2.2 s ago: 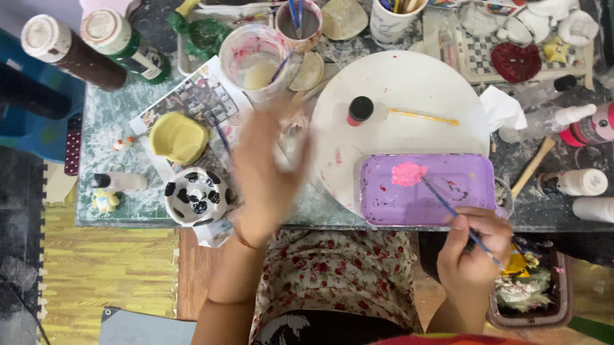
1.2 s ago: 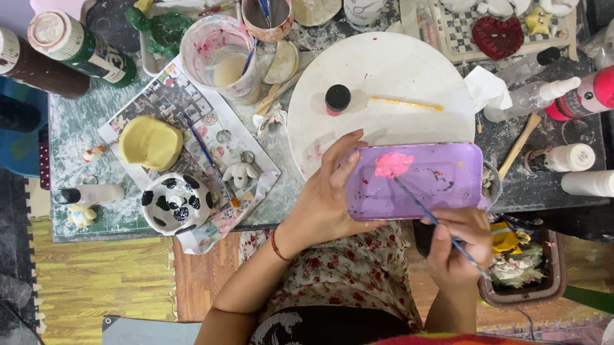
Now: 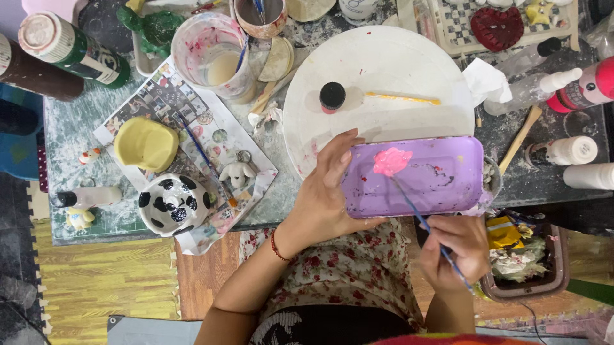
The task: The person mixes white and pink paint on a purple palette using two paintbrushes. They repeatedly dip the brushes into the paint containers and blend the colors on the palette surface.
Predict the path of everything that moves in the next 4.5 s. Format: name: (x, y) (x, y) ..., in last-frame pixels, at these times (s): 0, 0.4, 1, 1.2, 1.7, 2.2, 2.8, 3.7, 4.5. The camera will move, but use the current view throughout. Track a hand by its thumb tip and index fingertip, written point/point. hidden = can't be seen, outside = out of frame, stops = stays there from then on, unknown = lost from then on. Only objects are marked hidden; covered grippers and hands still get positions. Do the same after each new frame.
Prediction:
thin blue paintbrush: (430, 231) (421, 229) (434, 221) (428, 223) (431, 223) (422, 218) (447, 221) (437, 227) (470, 210)
right hand: (426, 230)/(438, 232) (420, 224)/(437, 227) (432, 219)/(444, 221) (426, 223)/(442, 224) (430, 222)/(446, 224) (420, 217)/(434, 221) (449, 220)/(463, 219) (433, 226)/(451, 227) (483, 219)/(496, 214)

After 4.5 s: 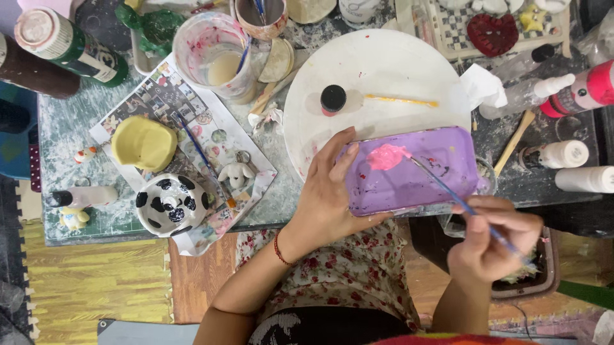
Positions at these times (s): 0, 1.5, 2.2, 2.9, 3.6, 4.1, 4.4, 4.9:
purple rectangular palette tray: (411, 171) (379, 179) (402, 169) (406, 169) stops
thin blue paintbrush: (467, 209) (278, 24) (427, 216) (424, 220) (422, 223) (421, 221) (425, 227) (419, 221)
left hand: (387, 215)/(353, 146) (305, 181)/(265, 152) (374, 215)/(321, 181) stops
right hand: (480, 217)/(492, 212) (286, 24)/(301, 19) (439, 224)/(449, 222) (435, 226)/(439, 226) (427, 227)/(435, 224) (425, 223)/(430, 223) (429, 229)/(428, 220) (425, 223)/(414, 220)

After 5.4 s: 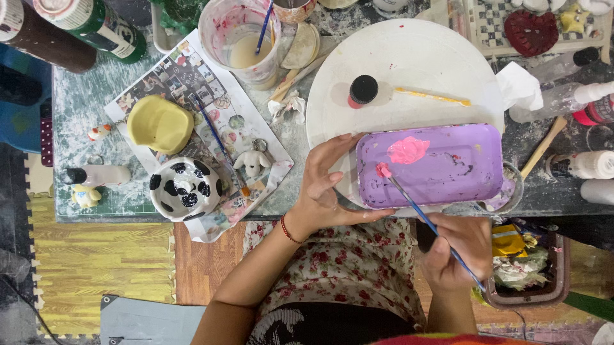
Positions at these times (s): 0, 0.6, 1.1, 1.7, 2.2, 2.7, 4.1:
right hand: (438, 229)/(436, 227) (440, 230)/(442, 228) (428, 234)/(440, 228) (428, 240)/(433, 237) (430, 246)/(442, 238) (420, 251)/(436, 239) (429, 250)/(437, 234)

